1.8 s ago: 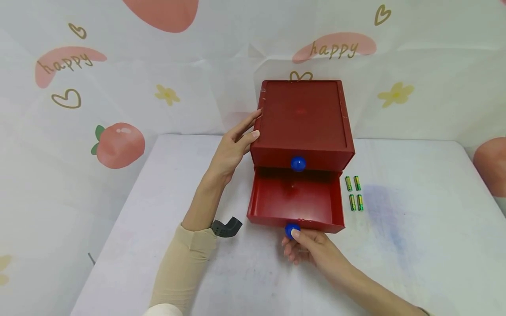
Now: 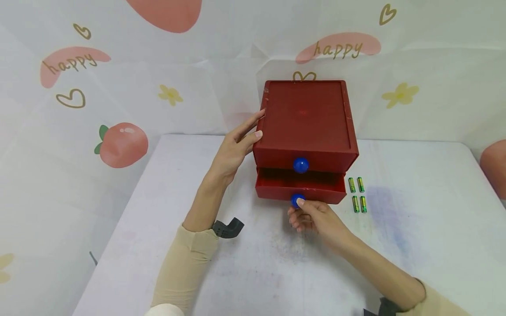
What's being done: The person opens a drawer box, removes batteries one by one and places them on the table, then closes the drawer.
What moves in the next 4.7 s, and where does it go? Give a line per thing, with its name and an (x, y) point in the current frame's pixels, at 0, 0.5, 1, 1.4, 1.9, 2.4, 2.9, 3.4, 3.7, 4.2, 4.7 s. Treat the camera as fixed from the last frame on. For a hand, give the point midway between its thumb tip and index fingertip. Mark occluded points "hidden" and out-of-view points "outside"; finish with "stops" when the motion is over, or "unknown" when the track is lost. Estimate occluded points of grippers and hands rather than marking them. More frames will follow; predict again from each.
red drawer with blue knob: (300, 188) (300, 184) (300, 180) stops
right hand: (291, 209) (290, 201) (290, 193) (290, 189) (290, 188) (289, 191) (289, 202) (290, 208) (289, 209) (292, 200) (290, 197)

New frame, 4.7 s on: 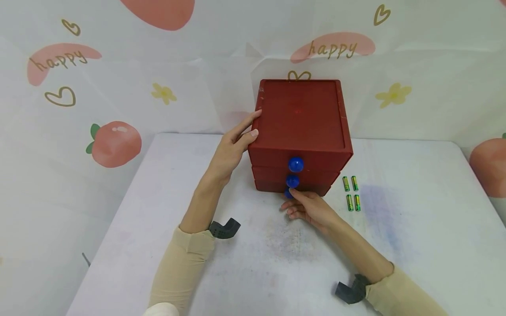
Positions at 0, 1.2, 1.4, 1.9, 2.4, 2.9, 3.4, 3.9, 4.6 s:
red drawer with blue knob: (291, 188) (291, 192) (291, 194) (291, 197) (291, 203) (292, 206) (293, 210) (292, 213) (291, 216)
right hand: (285, 196) (285, 205) (285, 209) (284, 217) (284, 227) (283, 234) (284, 240) (285, 250) (282, 259)

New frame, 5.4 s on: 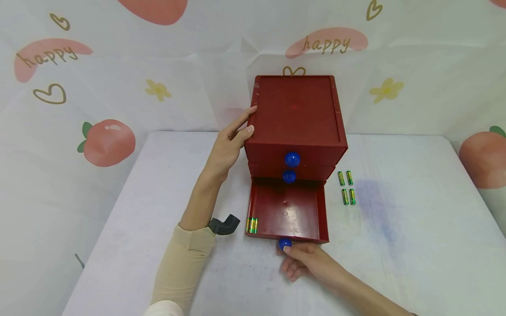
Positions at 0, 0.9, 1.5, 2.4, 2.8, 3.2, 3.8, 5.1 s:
right hand: (279, 257) (278, 265) (272, 248) (265, 227) (261, 224) (258, 225) (256, 226) (253, 228)

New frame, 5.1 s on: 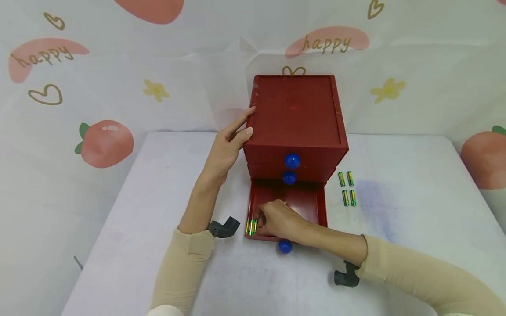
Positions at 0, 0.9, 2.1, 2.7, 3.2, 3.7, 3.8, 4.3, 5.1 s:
green and gold battery: (253, 227) (256, 221) (255, 222) (261, 219) (271, 218) (287, 216) (291, 215) (307, 210) (334, 211)
right hand: (253, 230) (254, 225) (252, 227) (258, 224) (268, 222) (285, 220) (288, 219) (306, 213) (334, 215)

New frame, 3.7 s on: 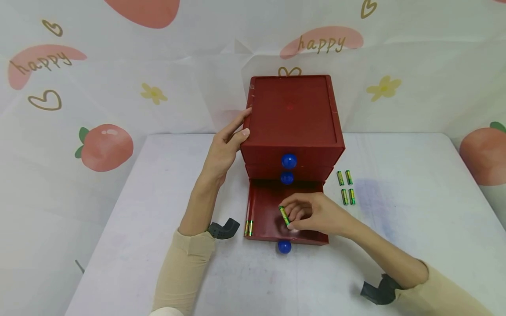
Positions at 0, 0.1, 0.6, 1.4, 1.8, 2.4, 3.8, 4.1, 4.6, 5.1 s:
green and gold battery: (285, 216) (288, 215) (304, 210) (331, 210) (343, 210) (348, 213) (349, 217) stops
right hand: (283, 220) (286, 219) (304, 212) (332, 214) (343, 215) (350, 218) (350, 223) (350, 222) (350, 219) (341, 212)

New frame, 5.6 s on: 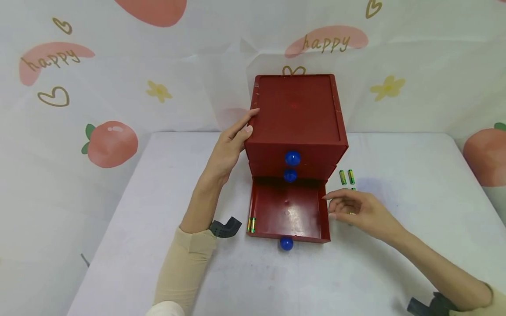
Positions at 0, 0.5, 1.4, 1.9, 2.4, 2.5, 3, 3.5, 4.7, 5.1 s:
right hand: (328, 209) (303, 216) (274, 217) (261, 220) (255, 225) (254, 225) (252, 226) (251, 227) (252, 224) (254, 223)

